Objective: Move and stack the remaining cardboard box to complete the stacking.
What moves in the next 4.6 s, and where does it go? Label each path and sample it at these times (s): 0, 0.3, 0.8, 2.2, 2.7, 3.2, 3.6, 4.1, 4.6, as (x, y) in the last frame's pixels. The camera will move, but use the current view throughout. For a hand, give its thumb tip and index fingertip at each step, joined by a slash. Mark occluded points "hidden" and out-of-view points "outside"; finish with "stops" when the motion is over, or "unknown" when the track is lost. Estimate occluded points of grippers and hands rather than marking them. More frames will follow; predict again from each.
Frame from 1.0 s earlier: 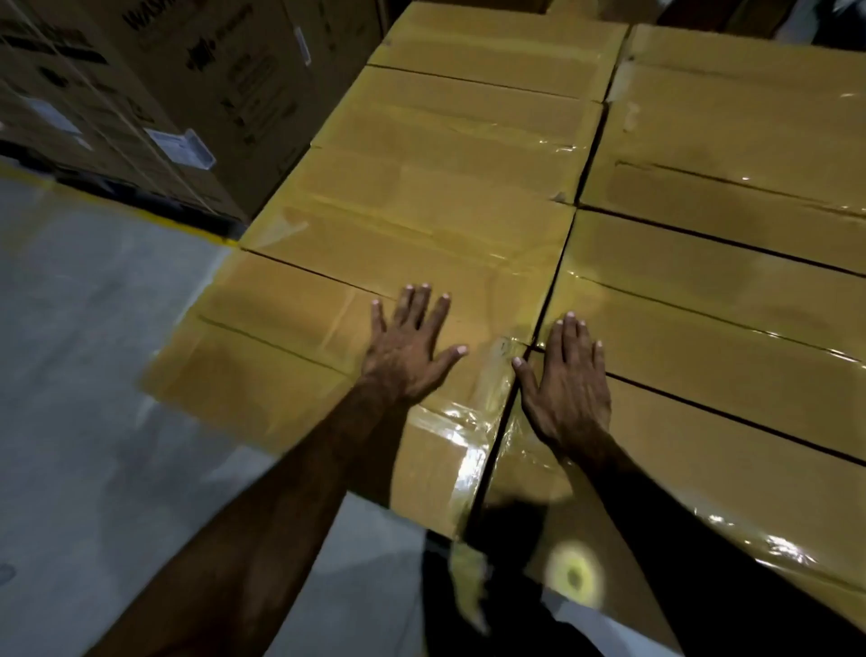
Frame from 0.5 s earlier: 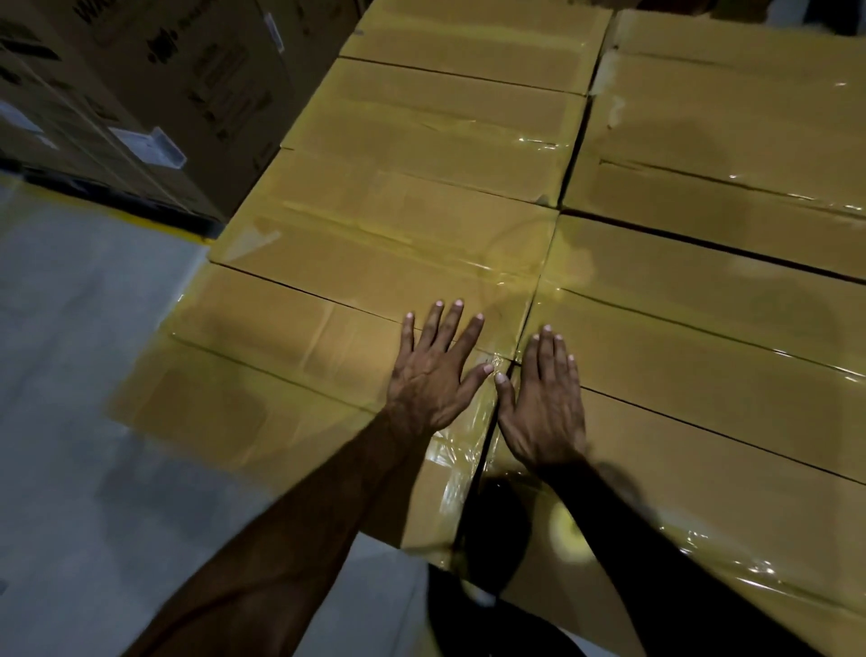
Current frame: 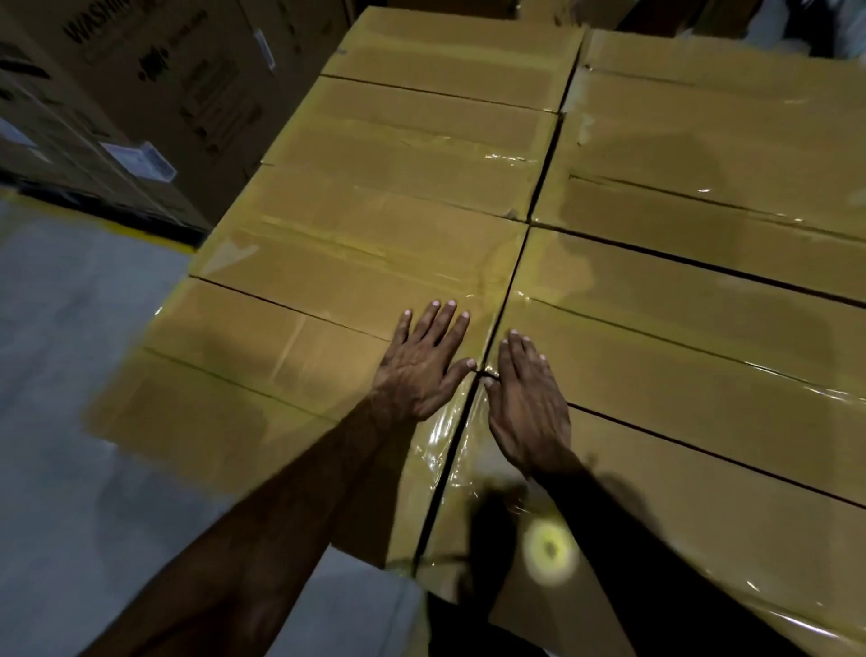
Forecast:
left hand: (470, 359)/(462, 313) (500, 318)/(485, 272) (517, 236)/(504, 200) (553, 131)/(542, 107) (554, 131)/(547, 107) (543, 153)/(542, 126) (486, 290)/(484, 261) (361, 425)/(345, 389) (300, 541)/(287, 485)
right hand: (491, 375)/(510, 343) (519, 322)/(539, 289) (546, 231)/(568, 203) (564, 129)/(589, 109) (563, 132)/(585, 111) (573, 147)/(589, 130) (536, 276)/(546, 251) (467, 430)/(481, 393) (407, 563)/(435, 519)

